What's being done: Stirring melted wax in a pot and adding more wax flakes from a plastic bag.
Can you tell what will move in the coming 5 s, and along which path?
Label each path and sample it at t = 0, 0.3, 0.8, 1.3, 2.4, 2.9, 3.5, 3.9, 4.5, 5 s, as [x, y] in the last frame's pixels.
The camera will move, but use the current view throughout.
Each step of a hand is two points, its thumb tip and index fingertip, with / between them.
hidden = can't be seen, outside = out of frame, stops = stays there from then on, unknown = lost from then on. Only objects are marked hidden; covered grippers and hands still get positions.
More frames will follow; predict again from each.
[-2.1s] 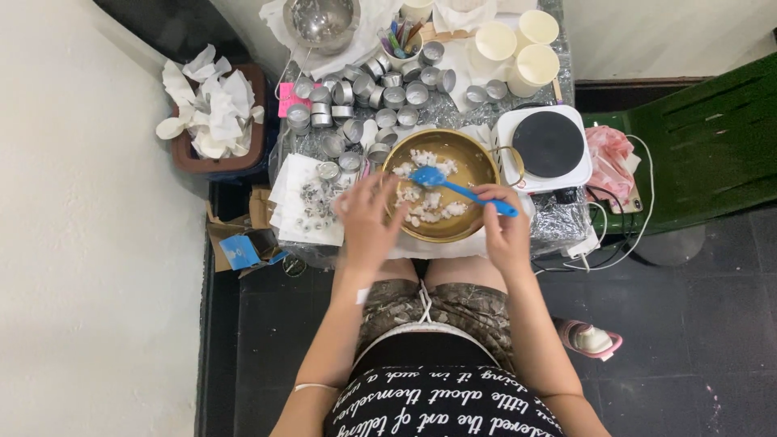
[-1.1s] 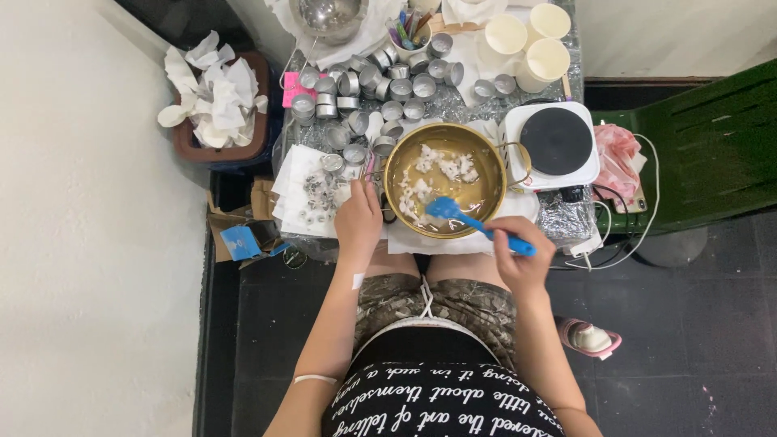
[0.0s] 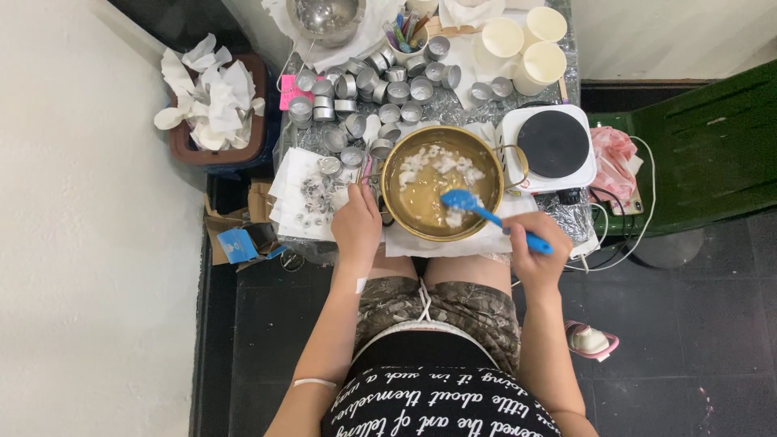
blue silicone spatula: [495, 220] [450, 217] [464, 232] [493, 225] [481, 204] [460, 201] [460, 202] [476, 230] [491, 231] [499, 211]
right hand: [508, 222]/[506, 223] [459, 227]/[461, 222] [474, 235]/[472, 234] [506, 227]/[501, 231] [488, 209]/[486, 214] [468, 213]/[469, 213] [467, 217]/[468, 215] [491, 228]/[488, 231] [503, 230]/[498, 229] [505, 211]/[503, 212]

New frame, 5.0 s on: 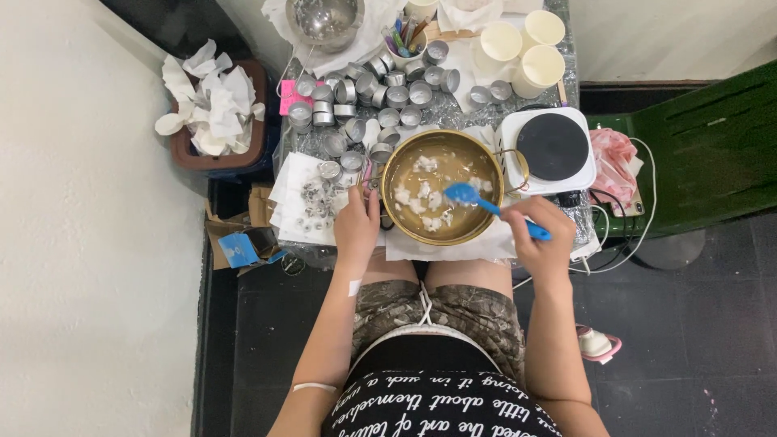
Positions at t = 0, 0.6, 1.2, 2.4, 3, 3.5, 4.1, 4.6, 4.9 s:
blue silicone spatula: [498, 211] [489, 206] [486, 200] [478, 192] [473, 191] [450, 216] [455, 216] [475, 235] [480, 195]
right hand: [504, 211]/[502, 212] [497, 209]/[495, 209] [499, 203]/[494, 206] [486, 198]/[484, 198] [479, 199]/[478, 198] [459, 219]/[457, 219] [463, 219]/[463, 219] [486, 226]/[485, 233] [484, 201]/[485, 201]

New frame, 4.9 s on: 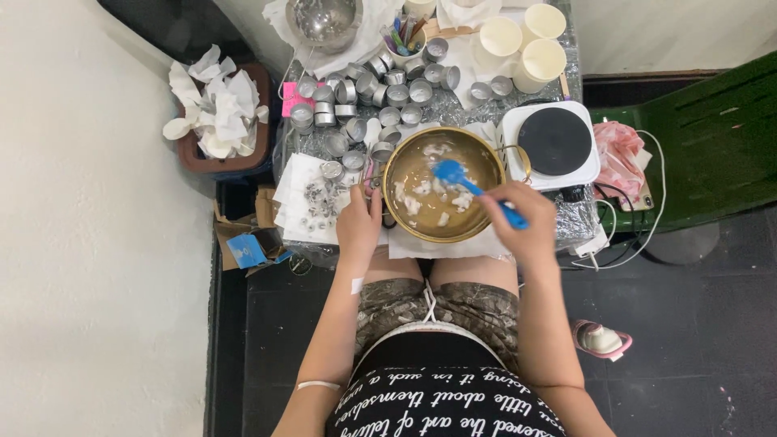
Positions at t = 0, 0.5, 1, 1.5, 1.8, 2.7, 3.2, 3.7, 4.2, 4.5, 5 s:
blue silicone spatula: [481, 194] [457, 209] [465, 231] [491, 234] [456, 201] [482, 235] [488, 225] [479, 210] [465, 205] [476, 233] [496, 219]
right hand: [485, 200]/[486, 200] [464, 217]/[467, 216] [480, 226]/[480, 232] [507, 219]/[501, 234] [458, 212]/[464, 211] [494, 224]/[490, 236] [501, 213]/[495, 228] [491, 202]/[485, 216] [479, 201]/[475, 210] [492, 221]/[487, 235] [510, 211]/[502, 225]

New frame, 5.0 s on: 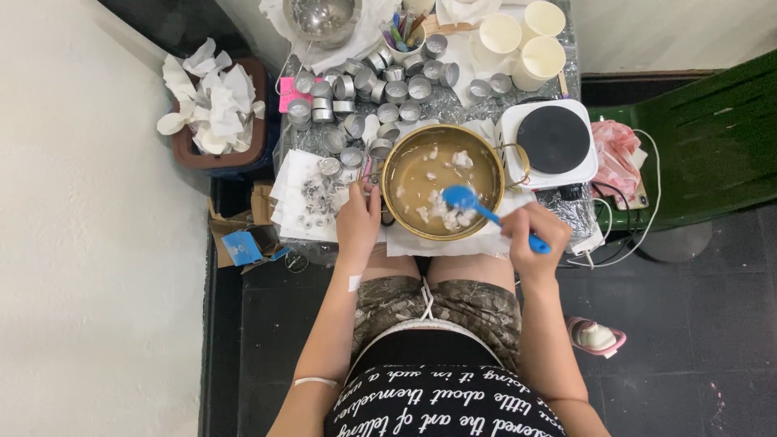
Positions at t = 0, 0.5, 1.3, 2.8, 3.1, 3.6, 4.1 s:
blue silicone spatula: [495, 218] [491, 206] [493, 227] [457, 199] [506, 216] [489, 194] [465, 193]
right hand: [509, 211]/[501, 224] [504, 201]/[496, 210] [513, 215]/[503, 229] [464, 203]/[466, 205] [526, 197]/[514, 217] [498, 187]/[494, 198] [471, 198]/[471, 200]

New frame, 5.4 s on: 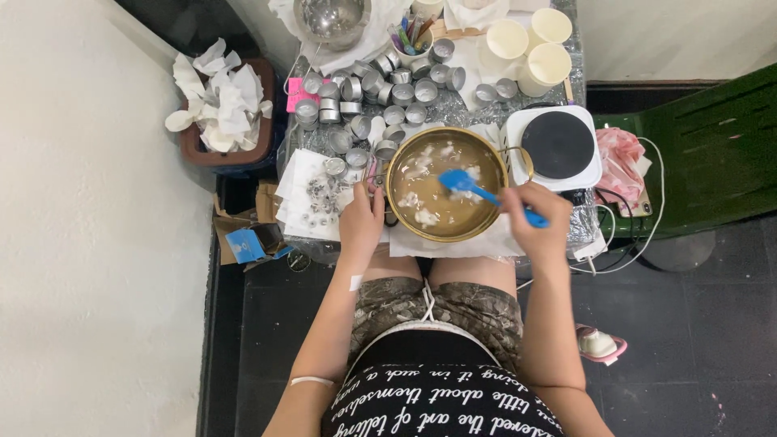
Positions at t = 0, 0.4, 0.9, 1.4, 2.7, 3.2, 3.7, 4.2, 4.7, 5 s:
blue silicone spatula: [493, 198] [460, 203] [460, 217] [476, 228] [459, 204] [481, 233] [505, 218] [500, 197] [474, 199] [478, 224]
right hand: [503, 192]/[500, 201] [467, 207]/[467, 210] [477, 210]/[474, 221] [496, 209]/[489, 225] [475, 198]/[473, 209] [504, 212]/[496, 234] [530, 194]/[516, 218] [518, 183]/[507, 202] [484, 196]/[483, 205] [501, 204]/[494, 223]

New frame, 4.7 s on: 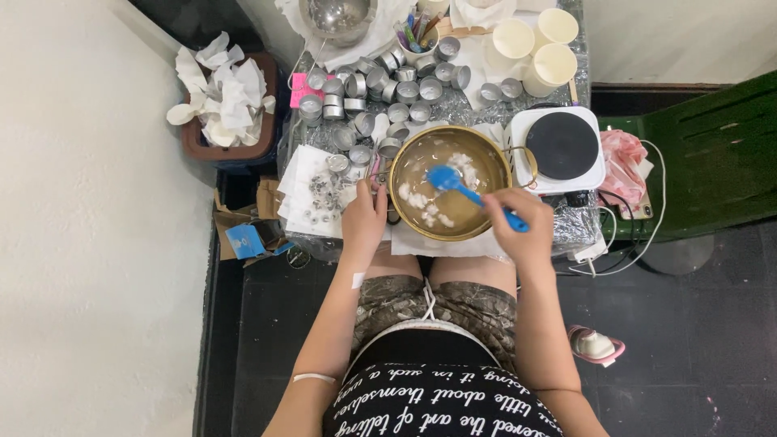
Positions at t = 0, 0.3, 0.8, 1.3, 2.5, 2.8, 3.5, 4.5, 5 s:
blue silicone spatula: [478, 199] [482, 225] [490, 225] [504, 223] [486, 221] [501, 202] [499, 221] [510, 211] [494, 200]
right hand: [489, 197]/[487, 206] [506, 205]/[497, 223] [514, 204]/[503, 224] [527, 199]/[512, 221] [506, 203]/[498, 222] [516, 188]/[507, 205] [523, 198]/[508, 221] [532, 189]/[517, 211] [516, 182]/[503, 203]

